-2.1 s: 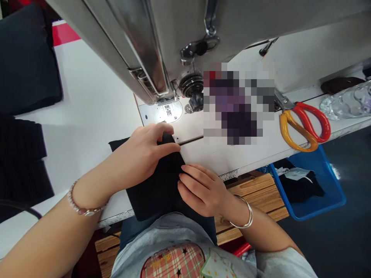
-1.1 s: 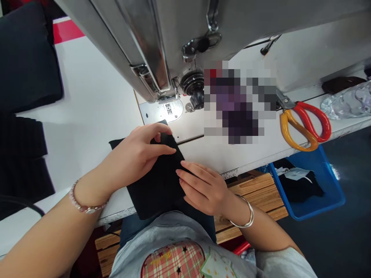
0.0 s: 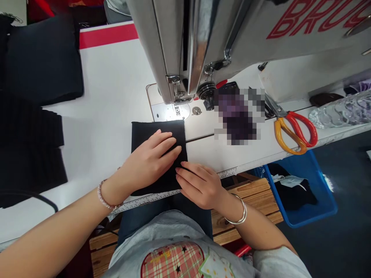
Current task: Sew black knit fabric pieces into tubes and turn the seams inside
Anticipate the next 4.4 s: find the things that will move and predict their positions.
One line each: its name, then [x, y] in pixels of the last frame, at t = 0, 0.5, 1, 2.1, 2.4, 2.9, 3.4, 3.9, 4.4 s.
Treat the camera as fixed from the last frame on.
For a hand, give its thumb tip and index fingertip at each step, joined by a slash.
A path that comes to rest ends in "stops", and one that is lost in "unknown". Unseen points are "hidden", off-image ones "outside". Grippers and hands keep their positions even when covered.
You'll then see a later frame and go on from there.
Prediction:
black knit fabric piece: [158, 158] [159, 157] [159, 157] [160, 153] [159, 151] [160, 150] [160, 150] [159, 149] [158, 146]
left hand: [172, 157]/[180, 150] [172, 154]/[183, 144] [173, 150]/[183, 134] [176, 141]/[183, 124] [176, 138]/[181, 121] [176, 137]/[181, 120] [176, 137]/[182, 121] [175, 136]/[183, 120] [175, 136]/[182, 125]
right hand: [181, 183]/[176, 178] [180, 183]/[176, 179] [180, 181]/[176, 178] [186, 171]/[180, 170] [186, 169]/[180, 167] unknown

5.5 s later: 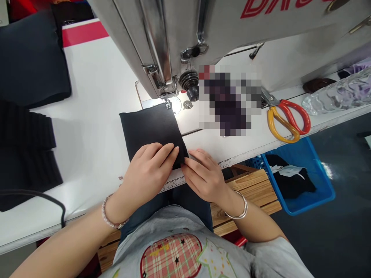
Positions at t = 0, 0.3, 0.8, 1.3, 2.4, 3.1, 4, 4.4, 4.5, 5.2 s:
left hand: [169, 162]/[179, 150] [163, 159]/[170, 152] [166, 159]/[180, 145] [168, 157]/[176, 147] [175, 154]/[181, 141] [177, 154]/[183, 141] [173, 148]/[180, 134] [168, 165]/[176, 155] [168, 165]/[176, 156] [176, 162]/[181, 156]
right hand: [185, 170]/[180, 169] [185, 171]/[180, 167] [185, 172]/[180, 168] [186, 172]/[179, 169] [184, 168]/[180, 166] [185, 168]/[181, 167] [181, 165]/[178, 161] stops

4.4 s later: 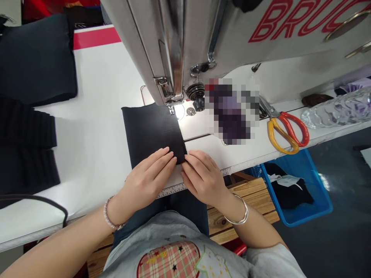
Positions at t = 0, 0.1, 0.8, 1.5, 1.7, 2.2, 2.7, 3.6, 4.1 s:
left hand: [168, 170]/[178, 161] [168, 170]/[177, 161] [177, 167]/[182, 161] [177, 168]/[183, 162] [176, 169]/[182, 164] [178, 159]/[186, 151] [172, 146]/[189, 138] [163, 139]/[179, 134] [158, 145]/[177, 135]

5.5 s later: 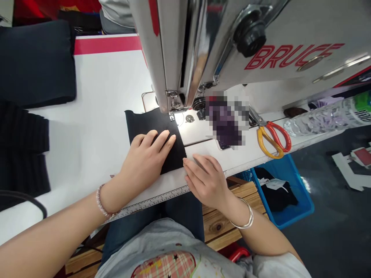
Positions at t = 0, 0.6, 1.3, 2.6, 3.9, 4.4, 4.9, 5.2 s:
black knit fabric piece: [155, 142] [151, 133] [148, 123] [146, 116] [136, 100] stops
left hand: [159, 151]/[174, 137] [158, 142]/[172, 128] [155, 130]/[168, 118] [170, 148]/[173, 143] [168, 130]/[164, 133] [166, 130]/[167, 129] [163, 127]/[166, 127] [163, 132]/[165, 128]
right hand: [187, 176]/[182, 165] [183, 168]/[179, 157] [177, 156]/[174, 145] [175, 150]/[176, 140] [172, 142]/[174, 131] [172, 142]/[173, 130] [174, 141]/[174, 129] [178, 139]/[176, 132]

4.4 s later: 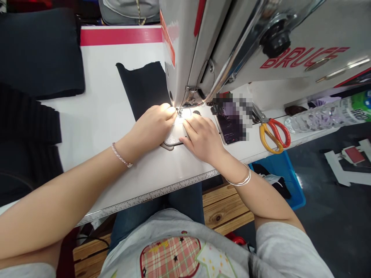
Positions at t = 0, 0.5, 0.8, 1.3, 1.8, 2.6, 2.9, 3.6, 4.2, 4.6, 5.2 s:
black knit fabric piece: [147, 93] [146, 93] [146, 93] [131, 109] [120, 126] [143, 179] [139, 183] [150, 225] [153, 225] [151, 228] [155, 232]
left hand: [175, 124]/[175, 124] [173, 122]/[174, 122] [172, 126]/[174, 123] [158, 137]/[168, 130] [151, 150]/[164, 139] [132, 176]/[125, 154] [126, 177]/[109, 153] [125, 247]/[109, 171] [142, 244]/[124, 235] [144, 245]/[133, 229] [140, 231]/[130, 217]
right hand: [180, 137]/[181, 125] [182, 136]/[182, 124] [187, 133]/[184, 127] [190, 132]/[186, 129] [193, 132]/[187, 130] [171, 215]/[166, 207] [159, 217]/[157, 209] [185, 239]/[194, 202] [171, 233]/[181, 222] [180, 224]/[187, 225] [177, 234]/[188, 225]

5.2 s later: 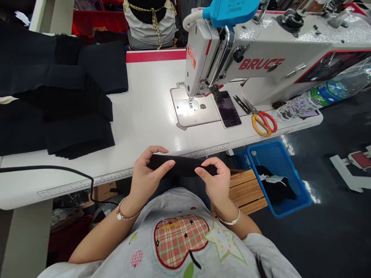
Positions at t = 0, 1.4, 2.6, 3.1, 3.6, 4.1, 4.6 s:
black knit fabric piece: [181, 165] [182, 166] [181, 158] [184, 151] [189, 140] [187, 138] [190, 138]
left hand: [173, 160]/[166, 155] [187, 176]/[181, 168] [179, 164]/[173, 156] [184, 156]/[178, 165] [185, 156]/[186, 162] [186, 157]/[186, 145] [180, 159]/[186, 156]
right hand: [195, 167]/[200, 167] [189, 177]/[196, 171] [199, 165]/[211, 175] [192, 164]/[196, 175] [191, 158]/[190, 165] [198, 157]/[186, 151] [197, 158]/[190, 157]

